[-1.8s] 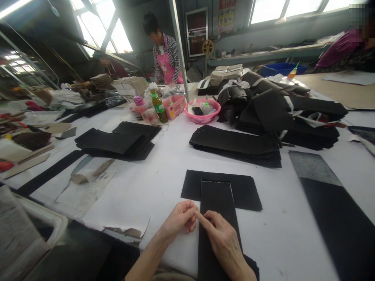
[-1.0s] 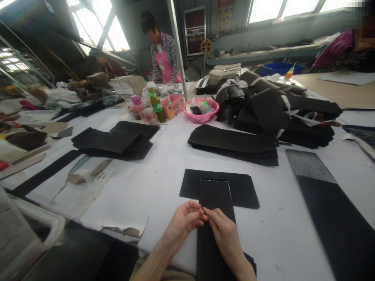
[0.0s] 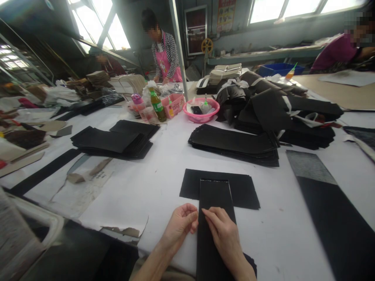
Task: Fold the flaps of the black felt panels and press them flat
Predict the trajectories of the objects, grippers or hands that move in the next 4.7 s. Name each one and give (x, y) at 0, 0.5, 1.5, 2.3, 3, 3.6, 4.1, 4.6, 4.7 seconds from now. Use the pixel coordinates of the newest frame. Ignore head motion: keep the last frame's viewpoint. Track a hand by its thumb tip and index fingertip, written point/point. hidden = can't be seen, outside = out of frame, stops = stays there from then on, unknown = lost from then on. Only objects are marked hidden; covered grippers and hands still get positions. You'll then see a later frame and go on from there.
left hand: (198, 211)/(195, 212) (198, 211)/(196, 209) (182, 208)/(178, 208) (192, 213)/(191, 212) (199, 216)/(201, 214) (200, 215)/(202, 213) (197, 214)/(200, 212) (197, 214)/(200, 213) (200, 219)/(200, 213)
right hand: (211, 218)/(203, 211) (206, 220)/(198, 209) (207, 219)/(200, 210) (207, 219)/(200, 212) (209, 225)/(203, 222) (212, 226)/(203, 221) (217, 216)/(214, 218) stops

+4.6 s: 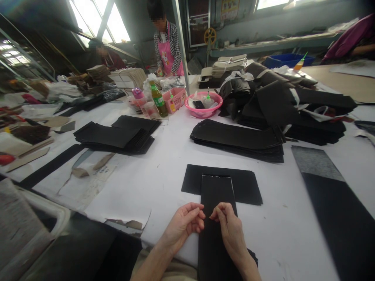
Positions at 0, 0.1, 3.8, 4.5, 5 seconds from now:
long black felt panel: (219, 226) (219, 226) hidden hidden outside

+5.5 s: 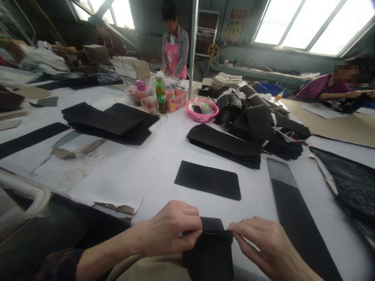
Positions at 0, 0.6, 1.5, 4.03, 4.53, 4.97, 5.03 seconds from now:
long black felt panel: (211, 256) (208, 254) (210, 257) hidden (285, 198) (232, 163) (230, 157)
left hand: (198, 231)/(193, 239) (203, 224)/(201, 230) (191, 224)/(195, 231) unknown
right hand: (235, 233)/(227, 234) (215, 227)/(210, 218) (226, 232)/(224, 240) unknown

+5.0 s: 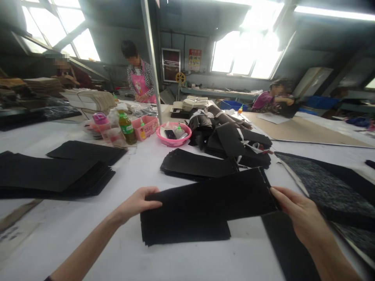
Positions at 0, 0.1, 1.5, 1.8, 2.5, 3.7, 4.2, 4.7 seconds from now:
long black felt panel: (208, 203) (204, 194) (202, 165) (200, 165) hidden hidden hidden hidden
stack of long black felt panels: (199, 165) (199, 165) (199, 165) (199, 165) (204, 165) (204, 196) (155, 255) (164, 250)
left hand: (163, 204)/(160, 202) (164, 188)/(161, 185) (175, 160)/(167, 158) unknown
right hand: (272, 189)/(268, 188) (265, 182)/(260, 182) (230, 168)/(231, 171) (230, 169)/(231, 172) (227, 164)/(230, 164) (260, 199)/(256, 193) (216, 255)/(222, 234) (219, 263)/(228, 237)

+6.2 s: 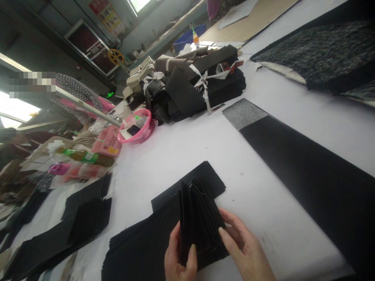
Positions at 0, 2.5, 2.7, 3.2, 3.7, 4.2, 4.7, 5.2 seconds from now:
stack of long black felt panels: (163, 238) (166, 235) (165, 237) (163, 241) (162, 246) (154, 249) (157, 239) (156, 242)
left hand: (192, 241)/(181, 224) (192, 240)/(184, 224) (206, 251)/(186, 220) (202, 238)/(185, 217) (193, 242)/(180, 225) (196, 242)/(183, 225) (192, 240)/(183, 227) (193, 243)/(183, 227)
right hand: (222, 228)/(217, 211) (219, 227)/(224, 204) (218, 227)/(223, 203) (216, 227)/(221, 203) (217, 224)/(220, 203) (221, 229)/(215, 214) (220, 221)/(215, 215) (218, 222)/(220, 215)

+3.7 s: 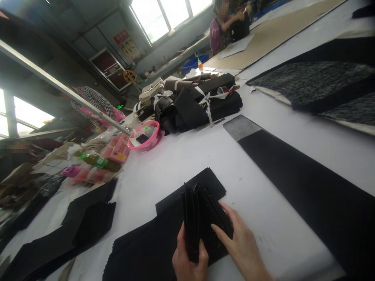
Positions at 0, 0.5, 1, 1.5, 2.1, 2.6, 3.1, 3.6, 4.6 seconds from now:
stack of long black felt panels: (168, 240) (163, 239) (164, 233) (163, 236) (161, 240) (162, 240) (164, 241) (163, 239) (160, 239)
left hand: (196, 238)/(184, 223) (199, 238)/(188, 221) (195, 236)/(187, 224) (196, 238)/(188, 223) (203, 244)/(193, 220) (210, 222)/(207, 229) (210, 216)/(204, 217) (198, 200)/(198, 203) (210, 202)/(212, 203)
right hand: (218, 222)/(221, 204) (221, 222)/(216, 209) (221, 218)/(216, 213) (219, 220)/(221, 213) (215, 216)/(214, 220) (217, 215)/(214, 220) (219, 215)/(216, 219) (220, 211)/(218, 219) (218, 211)/(218, 219)

